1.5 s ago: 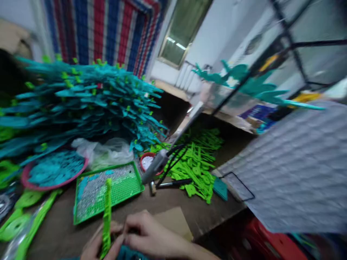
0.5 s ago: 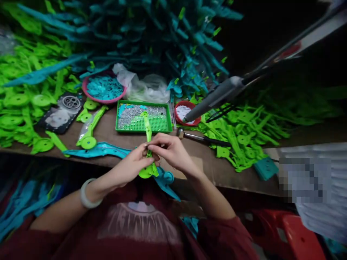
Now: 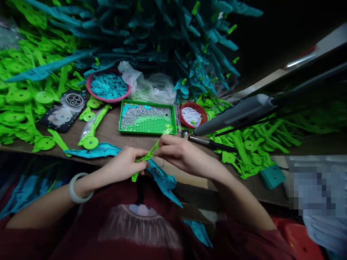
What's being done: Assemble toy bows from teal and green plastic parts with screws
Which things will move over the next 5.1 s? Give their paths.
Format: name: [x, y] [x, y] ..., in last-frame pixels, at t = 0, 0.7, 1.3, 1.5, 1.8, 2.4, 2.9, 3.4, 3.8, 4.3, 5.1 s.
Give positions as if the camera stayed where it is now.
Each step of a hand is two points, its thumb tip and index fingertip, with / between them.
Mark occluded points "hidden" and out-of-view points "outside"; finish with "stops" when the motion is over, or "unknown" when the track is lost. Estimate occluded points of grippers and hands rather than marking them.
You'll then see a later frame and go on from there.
green bow limb half with wire channel: [150, 153] [149, 163] [141, 175] [150, 154] [150, 136] [159, 143] [163, 155] [164, 153] [167, 154] [173, 150] [173, 149]
left hand: [148, 164]/[155, 163] [154, 171]/[153, 175] [154, 167]/[151, 175] [157, 156]/[151, 165] [158, 141]/[152, 146] [159, 154]/[159, 157] [169, 167]/[164, 174] [168, 158]/[177, 160] [161, 163]/[170, 164] [172, 152]/[164, 165] [166, 155]/[163, 159]
right hand: [156, 156]/[155, 161] [154, 160]/[154, 160] [154, 160]/[153, 159] [159, 152]/[155, 144] [172, 144]/[172, 149] [162, 166]/[151, 157] [178, 144]/[177, 146] [180, 142]/[177, 148] [181, 144]/[177, 148] [181, 148]/[174, 146] [179, 151]/[175, 150]

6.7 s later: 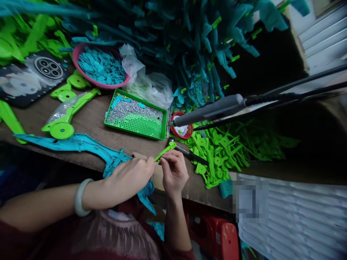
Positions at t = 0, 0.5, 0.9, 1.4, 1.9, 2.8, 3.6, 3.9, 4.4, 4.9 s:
green bow limb half with wire channel: [158, 158] [163, 161] [187, 171] [216, 184] [172, 178] [173, 173] [170, 173] [166, 174] [165, 175] [161, 174]
teal bow body: [114, 160] [114, 160] [129, 165] [142, 166] [126, 156] [132, 155] [128, 153] stops
left hand: [142, 163]/[145, 168] [156, 164]/[151, 168] [160, 205]/[170, 193] [179, 203]/[183, 193] [152, 187]/[154, 185] [158, 190]/[158, 191] [157, 185]/[155, 183] [146, 177]/[147, 179] [158, 182]/[151, 185] [148, 171]/[142, 173]
right hand: [162, 159]/[161, 158] [165, 160]/[167, 153] unknown

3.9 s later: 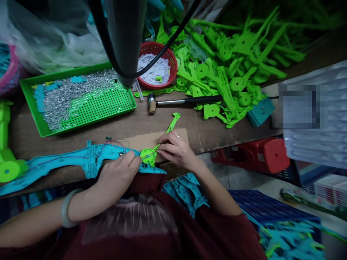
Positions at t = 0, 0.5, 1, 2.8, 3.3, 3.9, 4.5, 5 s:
green bow limb half with wire channel: [158, 147] [155, 150] [152, 151] [163, 138] [155, 142] [162, 137] [163, 131] [163, 134]
translucent plastic insert: hidden hidden hidden hidden hidden [216, 127] [160, 149] [207, 141]
left hand: [133, 163]/[137, 163] [144, 166]/[140, 171] [134, 156]/[129, 160] unknown
right hand: [159, 150]/[159, 151] [154, 147]/[158, 149] [152, 155]/[152, 156] [138, 166]/[139, 165] [200, 39]/[198, 35] [218, 124]/[210, 119] [182, 148]/[176, 143] [191, 152]/[184, 145]

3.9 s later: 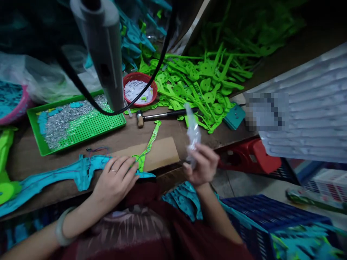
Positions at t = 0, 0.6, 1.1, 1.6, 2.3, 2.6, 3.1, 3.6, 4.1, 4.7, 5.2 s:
green bow limb half with wire channel: [149, 147] [151, 143] [152, 141] [151, 141] [147, 145] [145, 144] [149, 143] [143, 151] [138, 146] [149, 138] [152, 146]
translucent plastic insert: [192, 135] [148, 158] [184, 145] [147, 159] [139, 158] [138, 159] [153, 140] [161, 149] [153, 146] [152, 147] [155, 143]
left hand: [137, 173]/[138, 164] [143, 159]/[147, 149] [143, 160]/[146, 155] [141, 164]/[147, 155] [140, 165]/[147, 156] [141, 165]/[147, 156] [145, 163]/[147, 156] [138, 177]/[136, 161] [135, 175]/[138, 166] [133, 173]/[146, 163] unknown
right hand: [193, 133]/[187, 129] [167, 155]/[161, 151] [174, 158]/[168, 152] [153, 169]/[149, 163] [149, 167]/[146, 160] [150, 168]/[145, 159] [158, 153]/[155, 153] [158, 152]/[157, 153] [145, 153]/[150, 155] [154, 145]/[156, 132] [241, 64]/[236, 64]

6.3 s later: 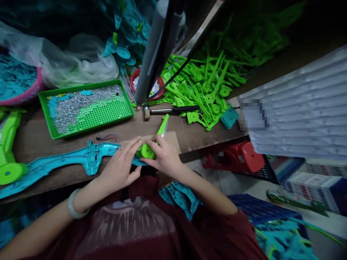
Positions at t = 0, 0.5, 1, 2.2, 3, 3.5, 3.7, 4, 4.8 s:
green bow limb half with wire channel: [164, 124] [164, 124] [164, 124] [160, 131] [162, 141] [160, 142] [156, 146] [148, 147] [141, 147]
translucent plastic insert: [164, 131] [164, 131] [164, 131] [161, 140] [165, 145] [163, 144] [160, 146] [151, 148] [144, 147]
green bow limb cover half: [155, 140] [153, 138] [155, 138] [157, 140] [162, 140] [160, 140] [156, 145] [146, 147] [139, 146]
grey hanging electric screwdriver: [156, 49] [156, 49] [156, 49] [156, 49] [156, 49] [156, 49] [156, 49] [142, 35] [106, 55]
left hand: [140, 163]/[144, 142] [142, 163]/[143, 149] [143, 163]/[143, 148] [143, 165]/[143, 155] [160, 147]/[157, 151] [158, 147]/[156, 150] [154, 151]/[154, 148] [111, 124]/[113, 119] [137, 166]/[142, 155]
right hand: [142, 160]/[146, 144] [140, 157]/[141, 146] [139, 157]/[144, 144] [163, 133]/[167, 127] [171, 128]/[167, 128] [173, 121]/[170, 129] [170, 116]/[172, 114] [117, 83]/[117, 71] [84, 82]/[97, 65]

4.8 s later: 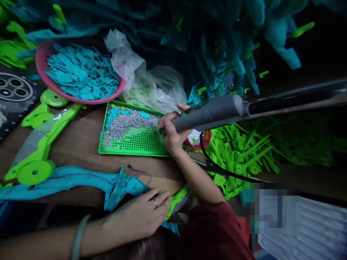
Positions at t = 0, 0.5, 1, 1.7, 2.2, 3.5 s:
green bow limb half with wire channel: [177, 202] [176, 197] [186, 192] [183, 190] [175, 196] [186, 189]
translucent plastic insert: [181, 205] [180, 201] [189, 196] [186, 193] hidden [190, 192]
green bow limb cover half: [175, 200] [175, 195] [185, 190] [182, 188] [174, 194] [185, 187]
grey hanging electric screwdriver: [209, 114] [241, 125] outside outside hidden [281, 244]
left hand: [163, 220]/[171, 208] [159, 207]/[169, 195] [161, 207]/[170, 197] stops
right hand: [167, 120]/[180, 104] [189, 129]/[200, 111] [203, 246]/[210, 224] [192, 241]/[210, 228] unknown

